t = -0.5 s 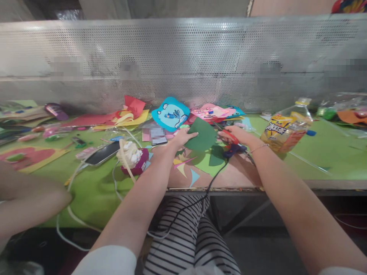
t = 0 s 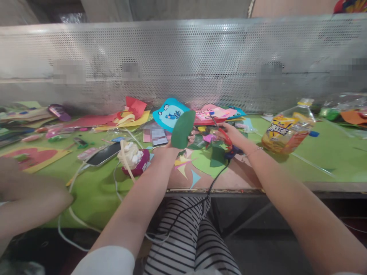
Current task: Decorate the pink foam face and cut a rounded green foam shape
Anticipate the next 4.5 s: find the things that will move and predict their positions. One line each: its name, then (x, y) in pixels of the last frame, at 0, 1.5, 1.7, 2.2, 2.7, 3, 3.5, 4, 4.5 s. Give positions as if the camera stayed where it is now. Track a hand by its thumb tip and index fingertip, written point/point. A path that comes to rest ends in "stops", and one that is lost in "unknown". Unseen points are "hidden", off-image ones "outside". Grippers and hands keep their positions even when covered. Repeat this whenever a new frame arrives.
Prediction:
dark green foam piece: hidden (202, 131) (201, 130) (196, 123) (196, 124) (197, 124) (198, 125) stops
right hand: (212, 134)/(215, 128) (213, 127)/(220, 123) (215, 126)/(221, 123) (210, 130)/(213, 135) (210, 129)/(213, 135) (209, 129)/(213, 135) (211, 127)/(215, 135) stops

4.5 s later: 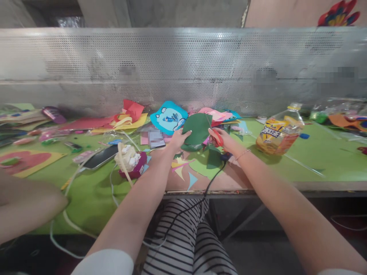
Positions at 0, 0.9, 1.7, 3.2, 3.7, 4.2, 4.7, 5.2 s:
dark green foam piece: (197, 129) (198, 132) (199, 134) (203, 139) (203, 139) (203, 139) (192, 125) (194, 125)
red-handled scissors: (215, 134) (219, 135) (222, 136) (228, 139) (228, 139) (228, 140) (221, 137) (214, 139)
left hand: (193, 131)/(193, 131) (194, 134)/(193, 134) (197, 137)/(195, 137) (199, 146)/(197, 143) (199, 145)/(196, 144) (198, 145)/(197, 142) (189, 130)/(189, 127) (191, 130)/(190, 124)
right hand: (209, 130)/(211, 137) (210, 130)/(215, 137) (214, 133)/(218, 140) (218, 141)/(224, 145) (219, 141)/(226, 147) (219, 142)/(224, 145) (213, 133)/(217, 138) (206, 133)/(208, 138)

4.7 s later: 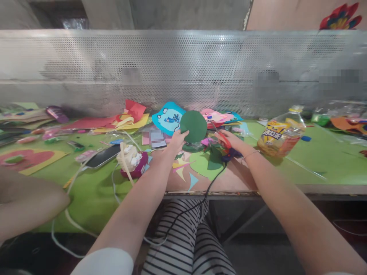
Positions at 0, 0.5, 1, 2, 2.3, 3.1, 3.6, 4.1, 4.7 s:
red-handled scissors: (222, 138) (215, 140) (215, 138) (214, 139) (214, 138) (213, 138) (214, 138) stops
right hand: (214, 134)/(218, 139) (207, 134)/(209, 139) (207, 134)/(210, 139) (206, 134)/(209, 140) (206, 132)/(209, 139) (205, 133)/(208, 138) (207, 131)/(210, 139) (208, 131)/(211, 139) (210, 131)/(213, 138)

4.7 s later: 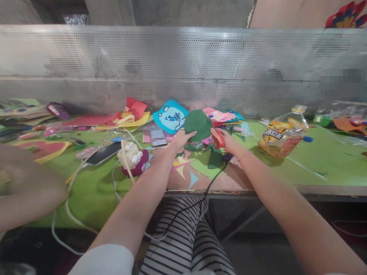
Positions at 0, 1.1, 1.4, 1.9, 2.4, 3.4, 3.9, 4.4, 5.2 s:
dark green foam piece: (198, 125) (201, 129) (201, 130) (198, 129) (199, 130) (200, 132) (203, 130) (204, 136) (206, 151)
red-handled scissors: (218, 137) (222, 138) (222, 137) (221, 137) (221, 138) (224, 132) (221, 135) (226, 131) (219, 134)
left hand: (197, 132)/(196, 131) (199, 136)/(197, 136) (200, 137)/(197, 137) (197, 134)/(195, 132) (198, 135)/(196, 133) (195, 136)/(194, 131) (195, 134)/(195, 131) (190, 134)/(194, 129) (201, 146)/(200, 142)
right hand: (211, 130)/(214, 137) (215, 132)/(217, 139) (216, 131)/(217, 137) (215, 132)/(216, 138) (213, 134)/(216, 140) (215, 129)/(219, 130) (212, 137)/(214, 130) (218, 131)/(219, 126) (212, 139)/(211, 132)

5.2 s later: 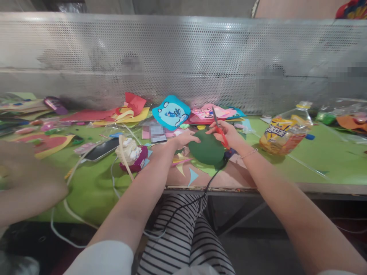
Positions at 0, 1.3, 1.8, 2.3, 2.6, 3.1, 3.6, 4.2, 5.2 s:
dark green foam piece: (206, 148) (196, 117) (196, 119) (202, 124) (199, 136) (196, 132) (192, 127) stops
red-handled scissors: (220, 131) (216, 132) (215, 132) (224, 128) (223, 128) (217, 131) (214, 137) (212, 138) (211, 138)
left hand: (202, 143)/(200, 138) (192, 124)/(189, 118) (193, 125)/(190, 118) (197, 131)/(194, 124) (196, 129)/(193, 124) unknown
right hand: (213, 136)/(212, 129) (209, 127)/(210, 132) (210, 128)/(210, 131) (216, 124)/(220, 124) (214, 127)/(216, 125) (209, 130)/(211, 130) (207, 131)/(209, 139) (207, 131)/(206, 137) (206, 129)/(205, 137)

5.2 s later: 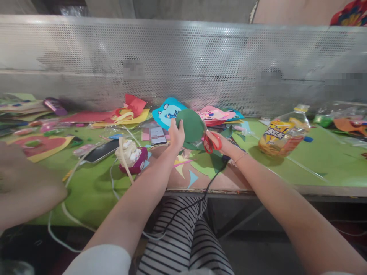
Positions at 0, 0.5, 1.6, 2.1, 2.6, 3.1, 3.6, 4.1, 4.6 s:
left hand: (183, 119)/(180, 121) (183, 119)/(181, 121) (185, 121)/(183, 125) (186, 119)/(183, 124) (186, 121)/(185, 124) (187, 122)/(187, 123) (187, 122)/(188, 122) (188, 122)/(188, 123) (189, 123)/(189, 125)
right hand: (206, 131)/(205, 139) (205, 131)/(204, 139) (205, 132)/(206, 140) (205, 133)/(207, 139) (208, 130)/(213, 136) (206, 132)/(210, 140) stops

